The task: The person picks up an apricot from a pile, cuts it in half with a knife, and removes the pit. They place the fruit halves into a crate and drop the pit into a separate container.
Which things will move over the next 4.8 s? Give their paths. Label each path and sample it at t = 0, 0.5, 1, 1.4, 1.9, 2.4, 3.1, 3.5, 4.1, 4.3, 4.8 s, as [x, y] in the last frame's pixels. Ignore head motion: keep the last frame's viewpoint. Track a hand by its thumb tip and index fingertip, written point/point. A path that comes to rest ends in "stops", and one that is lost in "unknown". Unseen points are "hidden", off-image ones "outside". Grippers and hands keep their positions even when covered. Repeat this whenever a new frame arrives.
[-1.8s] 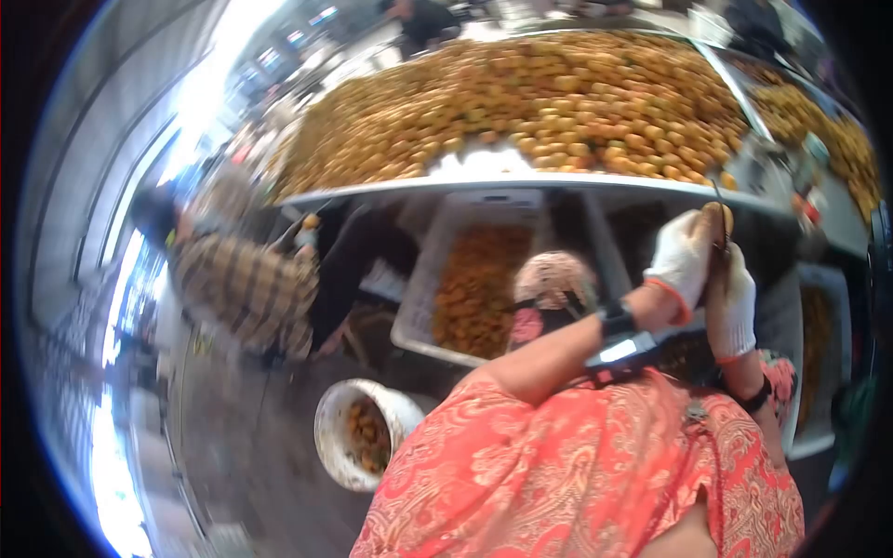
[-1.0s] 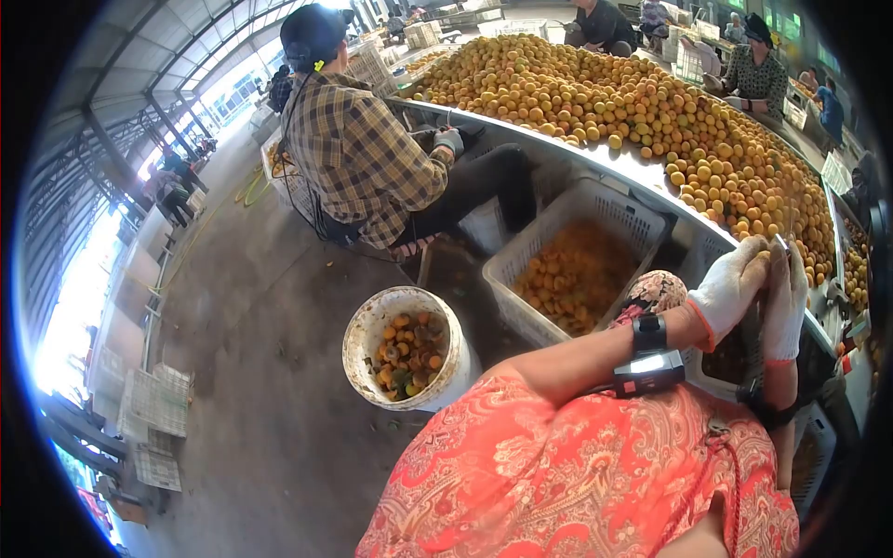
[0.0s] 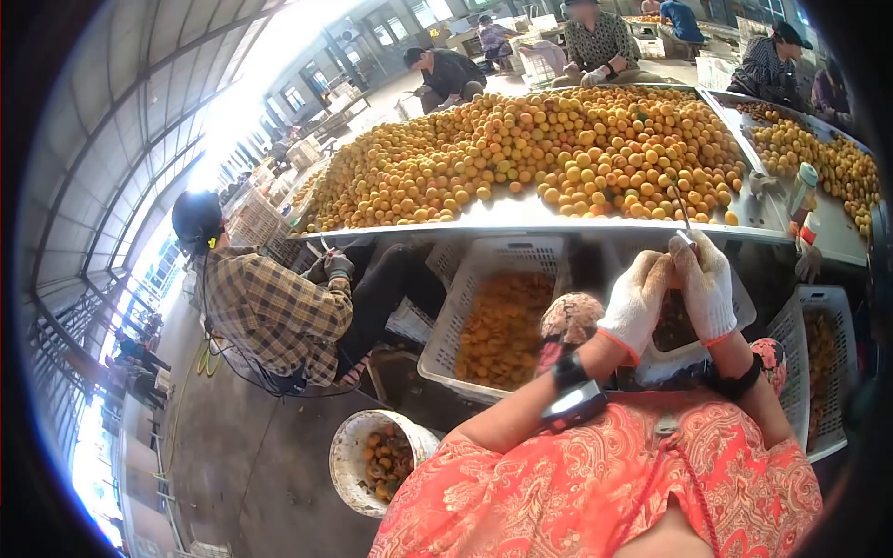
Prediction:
red-handled pitting knife: [689, 237] [692, 231] [666, 243] [634, 268] [648, 252] [636, 291] [681, 285] [709, 268] [684, 280] [670, 289] [779, 252]
orange apricot: [673, 275] [679, 274] hidden hidden hidden hidden hidden [693, 318] [675, 322] [680, 317] [692, 306]
left hand: [662, 262]/[671, 261] [663, 244]/[678, 255] [633, 241]/[666, 255] [620, 259]/[653, 273] [625, 252]/[652, 255] [628, 273]/[661, 288] [673, 272]/[678, 296] [698, 295]/[698, 301] [669, 276]/[683, 286] [661, 270]/[674, 281] [697, 301]/[707, 280]
right hand: [675, 241]/[671, 246] [678, 234]/[680, 236] [651, 250]/[660, 238] [625, 273]/[637, 273] [636, 261]/[646, 255] [632, 293]/[640, 294] [675, 297]/[687, 281] [698, 280]/[705, 276] [675, 291]/[686, 276] [671, 300]/[677, 281] [763, 232]/[750, 248]

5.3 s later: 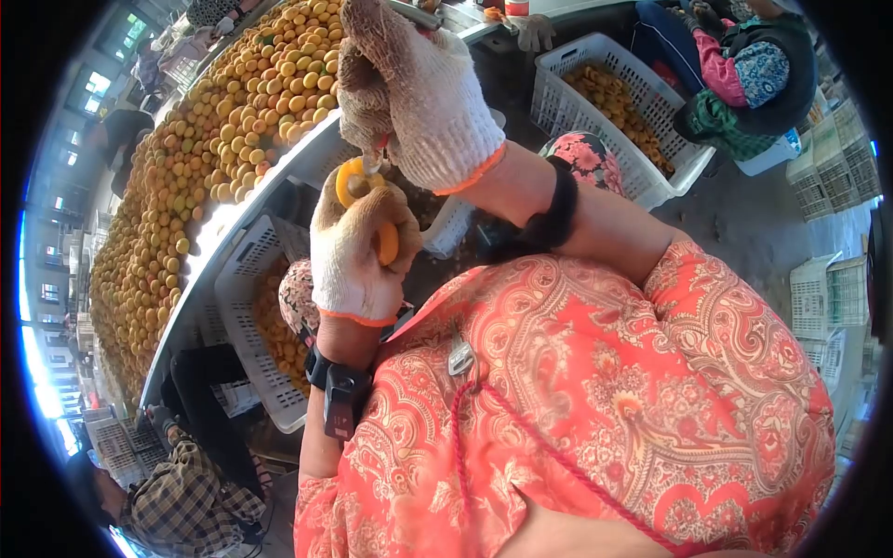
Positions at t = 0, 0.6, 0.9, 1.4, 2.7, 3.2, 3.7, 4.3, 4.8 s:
red-handled pitting knife: [412, 20] [397, 48] [407, 30] hidden [372, 124] [384, 132] [414, 110] [431, 109] [348, 128]
orange apricot: [370, 206] [383, 203] [392, 194] [405, 175] [223, 259] [257, 374] hidden hidden hidden
left hand: [384, 188]/[374, 168] [397, 180]/[379, 163] [413, 175]/[403, 155] [388, 142]/[403, 148] [222, 263]/[223, 254] [222, 369]/[225, 370] [238, 120]/[243, 114] [287, 128]/[289, 115] [272, 128]/[273, 108]
right hand: [350, 6]/[345, 48] [335, 33]/[343, 73] [385, 26]/[385, 64] [397, 54]/[407, 78] [364, 141]/[362, 137] [380, 145]/[385, 138] [412, 121]/[415, 125] [429, 122]/[436, 121] [350, 142]/[360, 143]

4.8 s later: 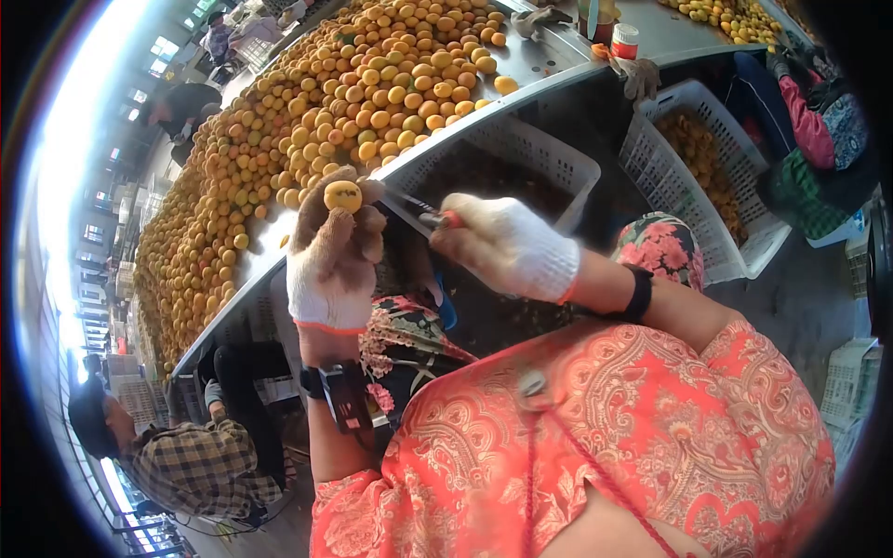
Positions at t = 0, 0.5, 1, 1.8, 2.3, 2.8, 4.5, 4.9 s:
red-handled pitting knife: [440, 218] [395, 277] [373, 292] [334, 297] [330, 304] [305, 378] [438, 320] [386, 267]
small yellow apricot: [343, 197] [316, 271] [302, 287] [258, 307] [275, 335] [252, 348] [368, 315] [355, 326]
left hand: [344, 211]/[346, 174] [312, 288]/[318, 240] [305, 299]/[322, 277] [271, 327]/[248, 281] [255, 343]/[270, 320] [293, 373]/[282, 361] [347, 321]/[372, 306] [352, 338]/[370, 311]
right hand: [442, 240]/[452, 236] [400, 307]/[418, 288] [390, 313]/[394, 303] [337, 323]/[334, 295] [341, 331]/[334, 311] [320, 401]/[334, 389] [423, 341]/[419, 324] [379, 293]/[378, 264]

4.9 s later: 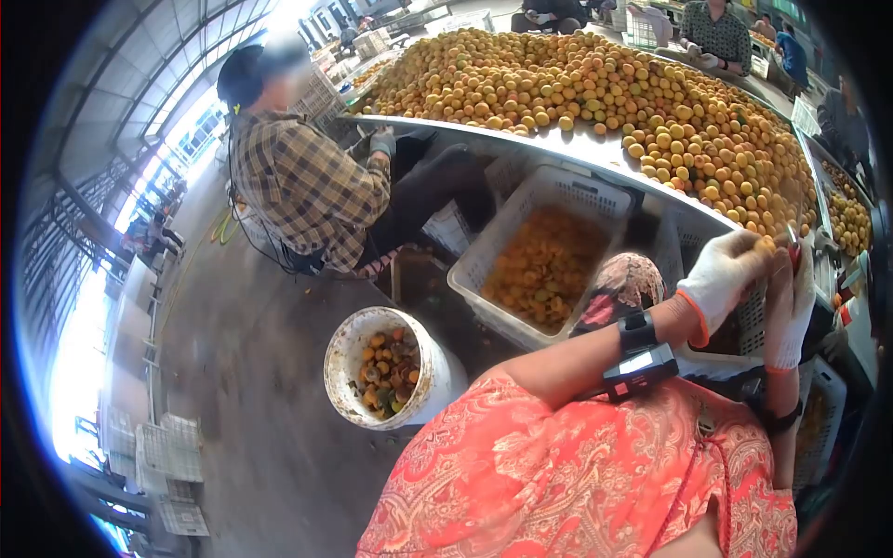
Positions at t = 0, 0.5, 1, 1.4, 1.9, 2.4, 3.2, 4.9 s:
red-handled pitting knife: [794, 247] [776, 229] [772, 230] [750, 247] [754, 254] [813, 266] [843, 284] [830, 283]
small yellow apricot: [766, 247] hidden hidden hidden [722, 289] [735, 288] [765, 309] [740, 279]
left hand: [769, 248]/[772, 250] [757, 258]/[763, 240] [744, 255]/[755, 268] [726, 243]/[747, 254] [718, 260]/[725, 286] [739, 261]/[750, 286] [769, 321]/[759, 319] [745, 266]/[744, 285]
right hand: [787, 250]/[783, 242] [773, 231]/[759, 228] [765, 237]/[756, 237] [736, 255]/[744, 249] [738, 255]/[739, 268] [796, 254]/[784, 270] [837, 262]/[814, 292] [826, 285]/[815, 307]

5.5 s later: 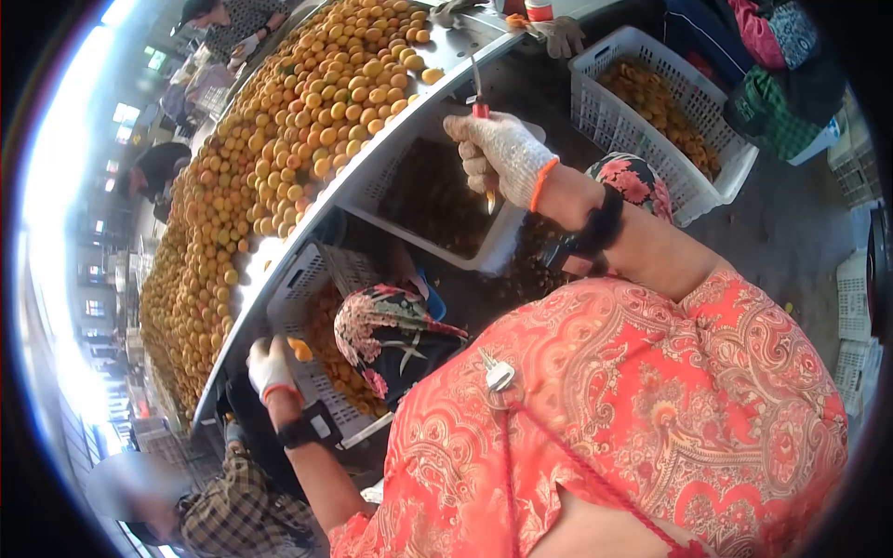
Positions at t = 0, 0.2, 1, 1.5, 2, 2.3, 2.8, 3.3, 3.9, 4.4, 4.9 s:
red-handled pitting knife: [480, 106] [478, 115] [493, 116] [431, 144] [411, 178] [411, 188] [420, 177] [431, 169] [431, 196] [355, 160] [311, 238]
large orange apricot: hidden hidden [363, 102] [365, 123] [343, 156] [342, 161] [371, 146] [380, 129] [349, 162] [369, 215] [335, 288]
left hand: [268, 334]/[266, 331] [245, 273]/[249, 267] [370, 105]/[365, 100] [374, 137]/[360, 102] [362, 171]/[338, 127] [366, 180]/[332, 129] [340, 153]/[385, 136] [371, 144]/[379, 119] [320, 162]/[363, 150] [370, 229]/[354, 185] [298, 271]/[328, 264]
right hand: [450, 119]/[466, 133] [459, 132]/[468, 136] [486, 130]/[489, 137] [431, 156]/[437, 165] [411, 200]/[421, 205] [409, 215]/[430, 223] [420, 196]/[438, 187] [430, 195]/[438, 181] [425, 208]/[441, 192] [343, 181]/[346, 187] [303, 250]/[315, 260]

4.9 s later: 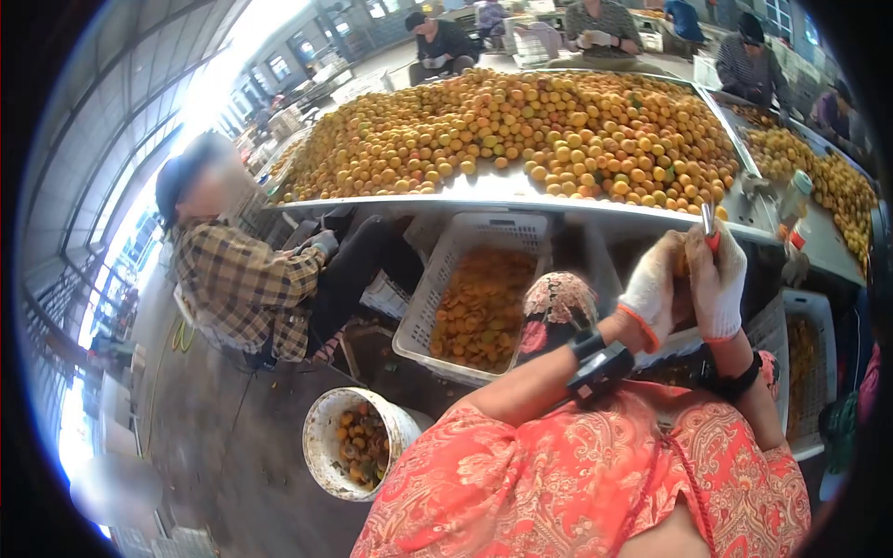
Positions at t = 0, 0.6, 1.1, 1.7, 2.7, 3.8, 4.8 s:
red-handled pitting knife: [710, 230] [730, 225] [811, 240] [810, 254] [727, 260] [739, 276] [723, 268]
large orange apricot: [682, 261] [700, 272] [714, 283] [720, 302] [628, 261] hidden hidden
left hand: [670, 231]/[690, 247] [697, 248]/[709, 263] [719, 272]/[723, 263] [734, 292]/[735, 273] [635, 240]/[638, 240] [663, 202]/[661, 195] [720, 249]/[719, 217]
right hand: [700, 229]/[694, 239] [723, 232]/[716, 239] [801, 214]/[787, 226] [799, 229]/[782, 259] [714, 265]/[715, 269] [734, 276]/[730, 283] [716, 276]/[713, 284]

